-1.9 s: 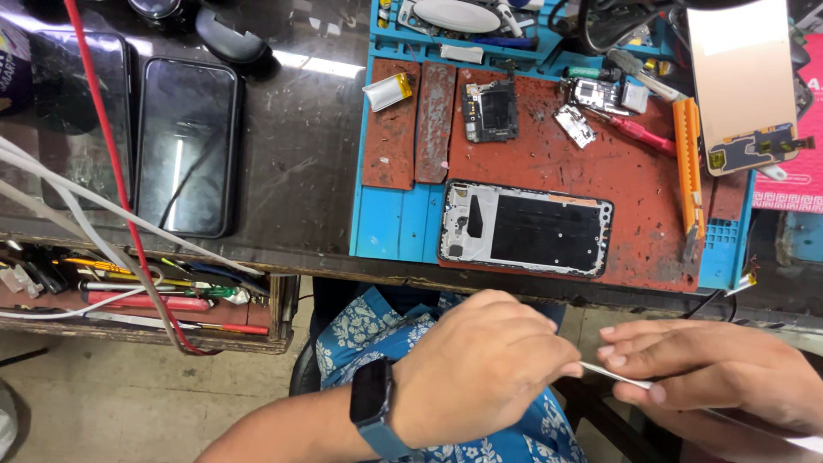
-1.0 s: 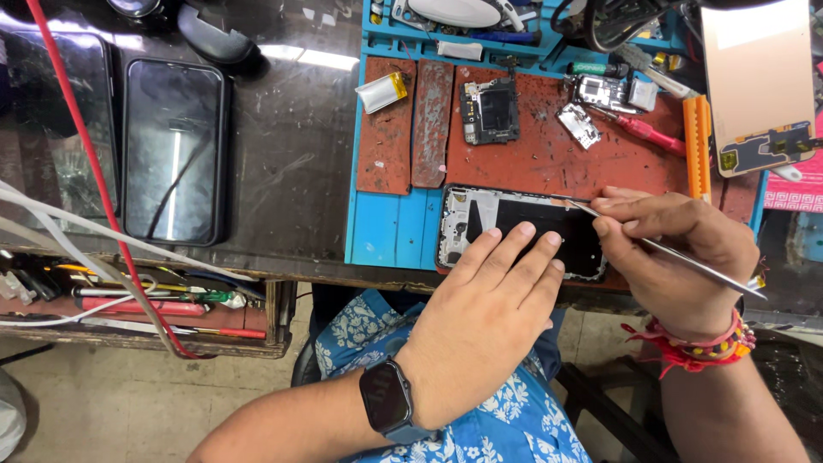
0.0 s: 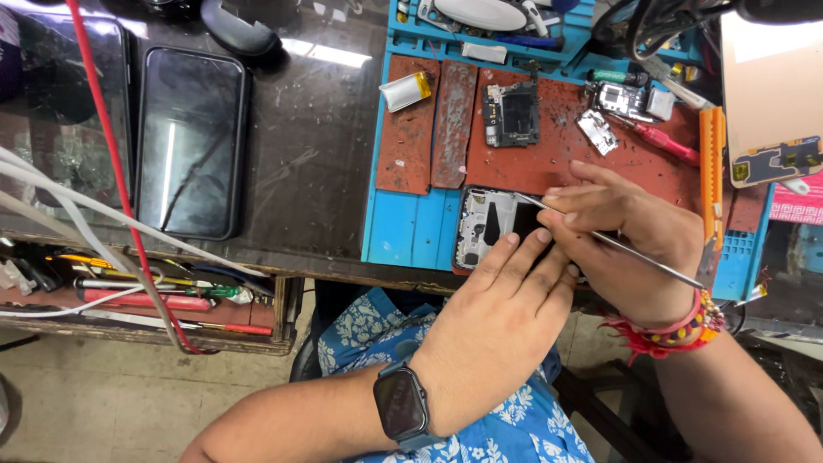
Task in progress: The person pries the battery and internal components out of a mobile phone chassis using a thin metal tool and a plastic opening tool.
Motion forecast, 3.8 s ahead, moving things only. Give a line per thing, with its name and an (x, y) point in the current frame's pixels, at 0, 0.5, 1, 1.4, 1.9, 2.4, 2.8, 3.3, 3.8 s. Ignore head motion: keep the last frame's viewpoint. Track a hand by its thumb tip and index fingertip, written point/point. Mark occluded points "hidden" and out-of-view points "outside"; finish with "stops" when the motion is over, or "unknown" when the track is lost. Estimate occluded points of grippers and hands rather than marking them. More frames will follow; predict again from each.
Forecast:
phone chassis: (530, 234) (529, 227) (527, 225) (528, 224) (522, 221) (511, 221) (499, 224) (516, 225) (524, 226)
thin metal tweezers: (611, 242) (608, 236) (603, 229) (598, 239) (588, 247) (572, 244) (560, 240) (583, 238) (573, 188)
right hand: (554, 219)/(577, 224) (545, 210)/(568, 215) (537, 208)/(556, 210) (546, 218)/(553, 219) (547, 234)/(541, 219) (545, 237)/(537, 213) (539, 237)/(523, 211) (539, 225)/(533, 215) (507, 196)/(509, 196)

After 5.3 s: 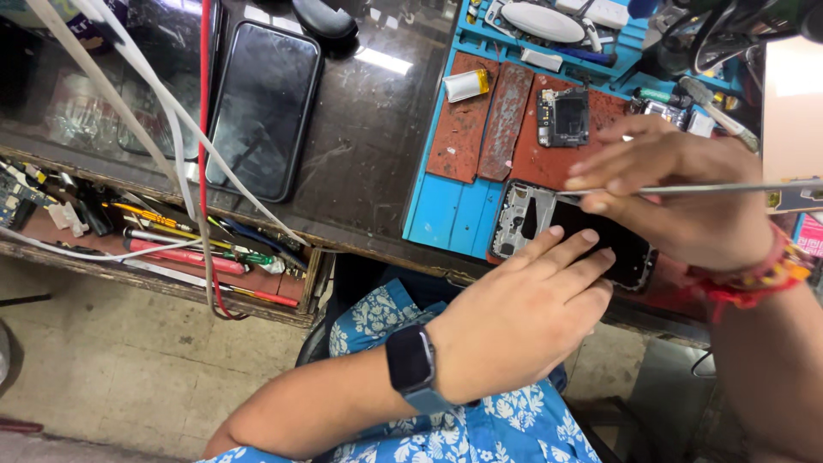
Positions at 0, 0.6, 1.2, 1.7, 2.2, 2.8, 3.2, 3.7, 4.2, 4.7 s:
thin metal tweezers: (682, 189) (670, 375) (622, 225) (623, 216) (649, 212) (651, 222) (627, 239) (629, 237) (620, 235) (622, 213)
left hand: (581, 322)/(606, 283) (559, 351)/(560, 343) (550, 293)/(546, 254) (540, 296)/(536, 269) stops
right hand: (596, 199)/(620, 193) (636, 370)/(658, 352) (562, 209)/(586, 204) (558, 206)/(572, 192) (567, 202)/(581, 190) (570, 207)/(582, 194) (571, 214)/(578, 200) (573, 212)/(573, 200) (575, 213)/(572, 201) (568, 200)/(571, 190)

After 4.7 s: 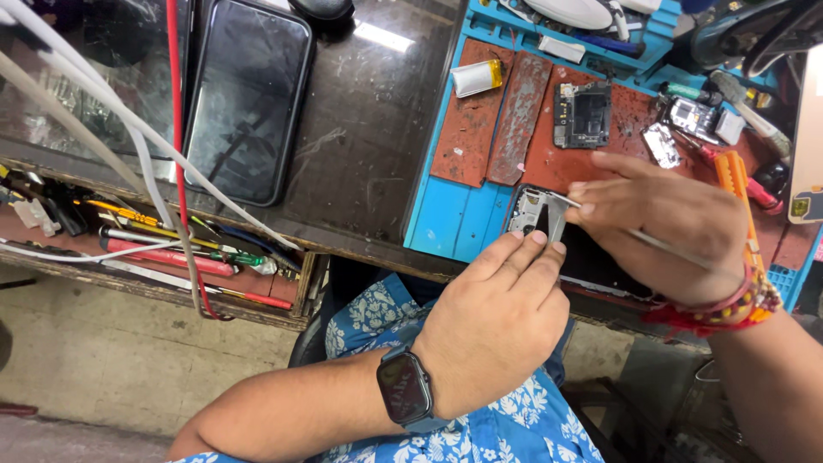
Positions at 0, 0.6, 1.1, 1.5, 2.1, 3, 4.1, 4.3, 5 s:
phone chassis: (579, 248) (579, 253) (582, 255) (585, 254) (575, 270) (575, 271) (586, 251) (587, 253) (630, 272)
thin metal tweezers: (639, 235) (626, 250) (650, 256) (648, 241) (560, 221) (560, 229) (714, 278) (723, 281) (790, 365)
left hand: (550, 317)/(546, 289) (546, 317)/(544, 290) (549, 320)/(548, 293) (546, 321)/(543, 298) (549, 316)/(554, 279) (552, 311)/(554, 283) (540, 316)/(549, 283) (541, 315)/(550, 283) (600, 286)/(624, 244)
right hand: (579, 217)/(584, 209) (570, 221)/(564, 209) (579, 224)/(573, 213) (578, 220)/(582, 214) (531, 196)/(539, 181) (535, 200)/(541, 187) (667, 250)/(691, 240) (653, 255)/(680, 257) (761, 355)/(775, 362)

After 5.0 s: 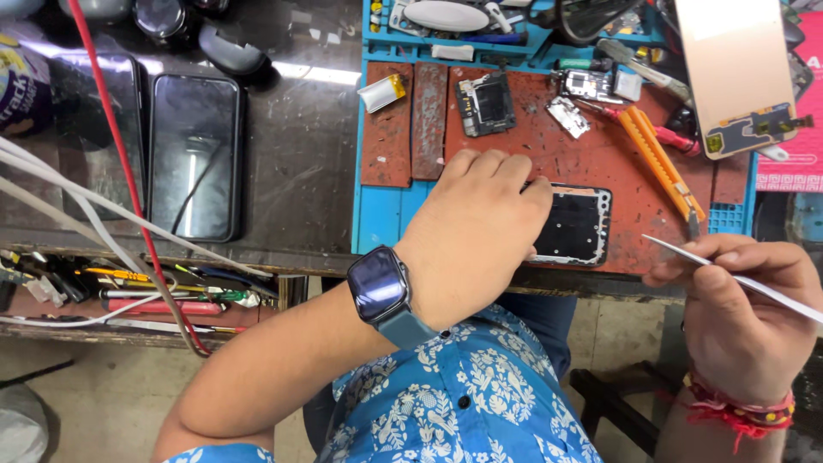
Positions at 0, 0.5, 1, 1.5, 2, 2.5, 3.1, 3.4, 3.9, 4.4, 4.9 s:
phone chassis: (547, 224) (525, 227) (464, 231) (474, 223) (479, 229) (462, 240) (462, 242) (463, 245) (462, 244) (457, 246) (455, 245)
thin metal tweezers: (738, 278) (750, 290) (668, 296) (638, 313) (634, 316) (617, 313) (602, 306) (605, 311) (595, 298) (583, 266) (529, 252)
left hand: (525, 243)/(534, 199) (528, 249)/(508, 230) (465, 211)/(435, 215) (516, 322)/(504, 234) (527, 307)/(501, 254) (512, 322)/(498, 278) (513, 319)/(497, 278) (512, 322)/(496, 278) (505, 322)/(493, 279) (502, 323)/(487, 280) (496, 324)/(486, 281)
right hand: (709, 275)/(725, 279) (754, 290)/(741, 290) (617, 289)/(641, 286) (586, 294)/(607, 291) (578, 291)/(601, 294) (568, 291)/(590, 294) (548, 283)/(579, 290) (554, 286)/(581, 293) (549, 274)/(572, 281) (562, 260)/(553, 244) (522, 259)/(524, 249)

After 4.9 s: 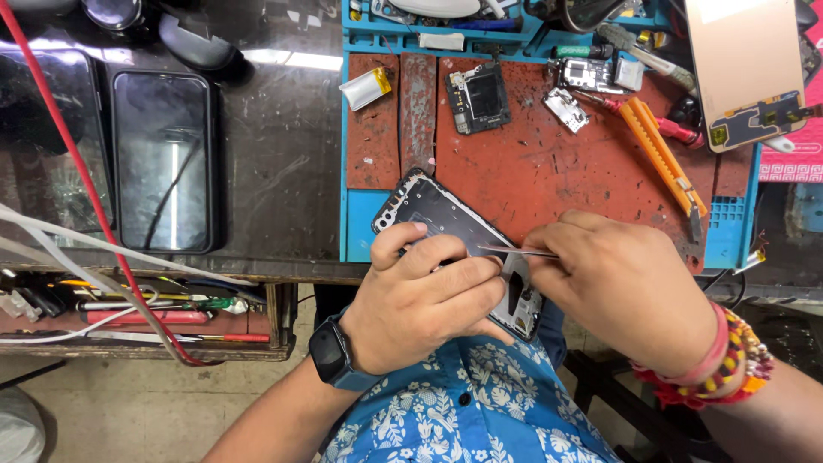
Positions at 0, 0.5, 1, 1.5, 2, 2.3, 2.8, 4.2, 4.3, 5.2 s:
thin metal tweezers: (540, 253) (604, 277) (672, 302) (656, 313) (651, 318) (677, 325) (589, 323) (628, 306) (628, 307) (599, 299)
right hand: (533, 261)/(535, 250) (648, 228)/(619, 236) (607, 290)/(628, 292) (590, 291)/(613, 295) (587, 293)/(608, 297) (612, 287)/(623, 283) (551, 278)/(560, 269) (570, 282)/(596, 292) (570, 281)/(596, 291) (542, 270)/(566, 274)

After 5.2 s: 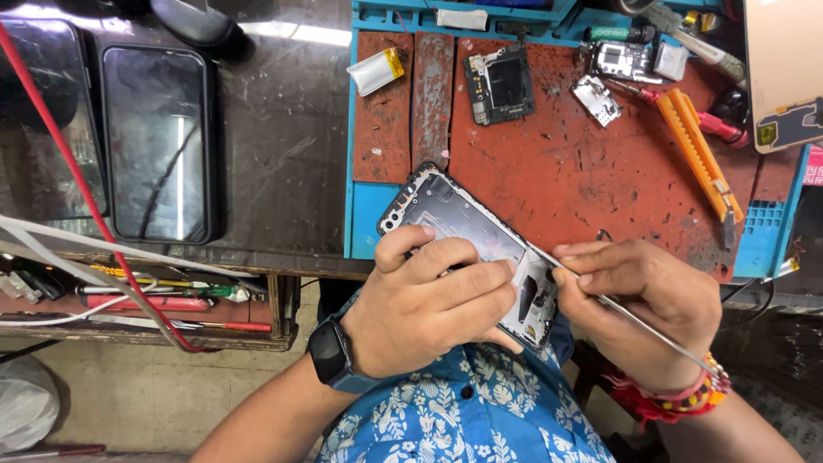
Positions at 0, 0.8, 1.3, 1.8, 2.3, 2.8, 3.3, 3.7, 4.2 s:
thin metal tweezers: (621, 310) (611, 279) (624, 294) (596, 275) (584, 259) (579, 259) (562, 246) (552, 244) (543, 230)
right hand: (559, 275)/(586, 281) (549, 251)/(576, 258) (558, 261)/(591, 272) (536, 244)/(563, 259) (522, 228)/(545, 234) (512, 226)/(534, 231) (503, 214)/(524, 219) (492, 209)/(514, 214) (484, 202)/(505, 204)

